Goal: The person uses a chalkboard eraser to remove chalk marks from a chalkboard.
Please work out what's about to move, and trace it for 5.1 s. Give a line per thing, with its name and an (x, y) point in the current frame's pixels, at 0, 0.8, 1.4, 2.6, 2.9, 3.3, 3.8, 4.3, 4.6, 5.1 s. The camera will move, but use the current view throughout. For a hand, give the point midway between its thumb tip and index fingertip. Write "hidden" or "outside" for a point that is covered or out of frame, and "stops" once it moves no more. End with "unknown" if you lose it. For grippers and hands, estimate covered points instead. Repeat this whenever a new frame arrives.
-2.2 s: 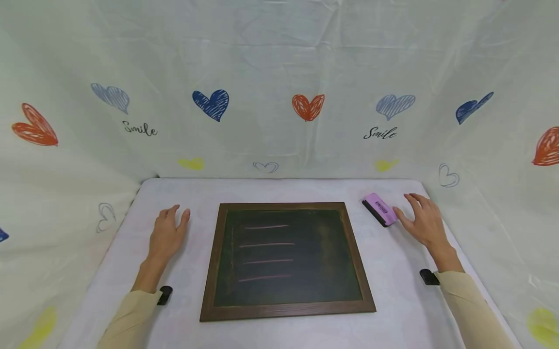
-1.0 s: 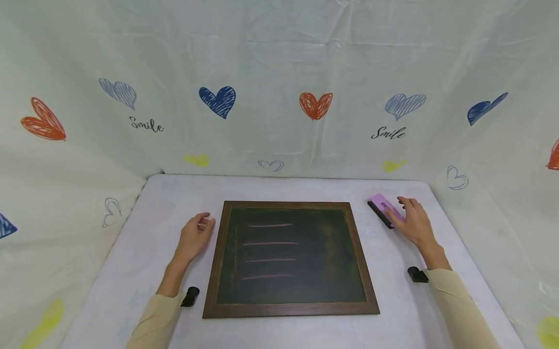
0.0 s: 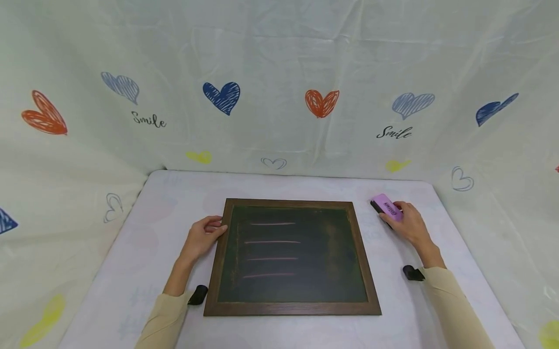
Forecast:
purple chalkboard eraser: (388, 208) (386, 206) (380, 205) (356, 205) (348, 206) (338, 208) (327, 213) (317, 218) (313, 220) (309, 221)
right hand: (389, 211) (387, 210) (380, 210) (356, 209) (348, 211) (337, 213) (324, 217) (314, 222) (309, 224) (304, 225)

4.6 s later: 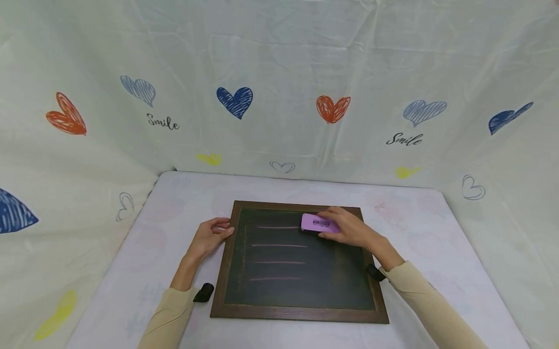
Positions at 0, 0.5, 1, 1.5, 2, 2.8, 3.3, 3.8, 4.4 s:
purple chalkboard eraser: (321, 224) (317, 225) (312, 224) (305, 224) (302, 223) (288, 223) (273, 224) (271, 224) (281, 224)
right hand: (317, 228) (312, 229) (308, 229) (300, 228) (296, 228) (281, 227) (267, 228) (265, 229) (275, 229)

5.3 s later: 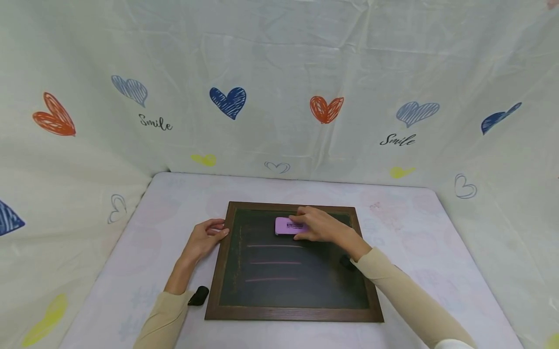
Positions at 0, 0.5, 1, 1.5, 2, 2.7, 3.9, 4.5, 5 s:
purple chalkboard eraser: (294, 226) (307, 226) (313, 226) (320, 229) (325, 236) (324, 245) (305, 242) (294, 242) (287, 242)
right hand: (289, 231) (302, 231) (309, 232) (314, 232) (322, 240) (319, 250) (299, 247) (289, 247) (280, 247)

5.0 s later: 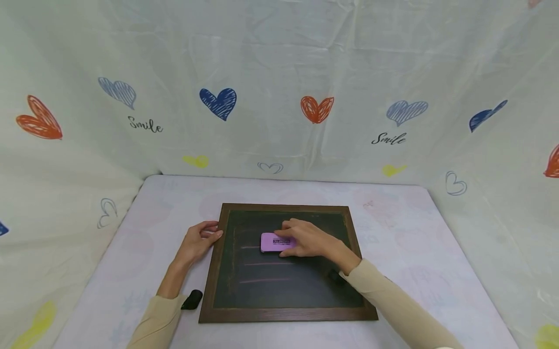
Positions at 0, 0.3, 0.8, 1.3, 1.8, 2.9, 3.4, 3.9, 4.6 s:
purple chalkboard eraser: (280, 242) (274, 243) (260, 243) (255, 244) (262, 244) (290, 243) (301, 243) (311, 243) (321, 246)
right hand: (274, 248) (267, 248) (253, 249) (249, 250) (255, 249) (284, 248) (295, 248) (305, 249) (316, 251)

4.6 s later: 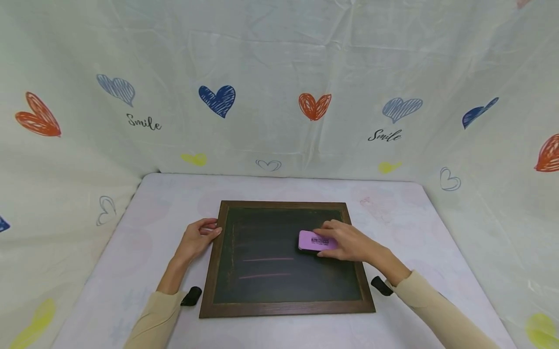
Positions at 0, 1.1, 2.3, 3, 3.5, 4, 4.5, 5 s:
purple chalkboard eraser: (319, 241) (315, 256) (296, 253) (282, 253) (271, 254) (258, 255) (255, 257) (266, 256)
right hand: (314, 247) (310, 262) (289, 260) (275, 260) (265, 260) (251, 263) (249, 262) (260, 262)

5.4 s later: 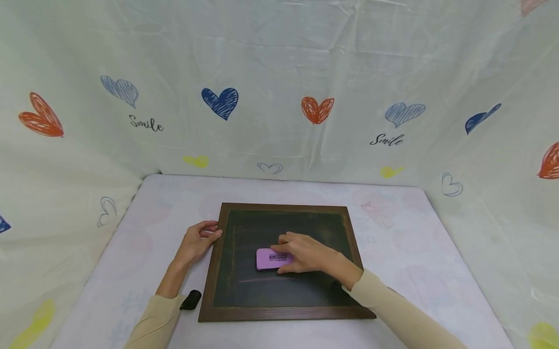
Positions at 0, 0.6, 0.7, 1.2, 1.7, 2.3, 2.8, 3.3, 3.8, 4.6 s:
purple chalkboard eraser: (277, 258) (291, 256) (294, 256) (308, 255) (317, 257) (325, 260) (323, 273) (319, 278) (313, 279) (303, 276)
right hand: (271, 264) (285, 263) (288, 263) (303, 262) (313, 264) (320, 266) (319, 280) (313, 285) (307, 285) (297, 283)

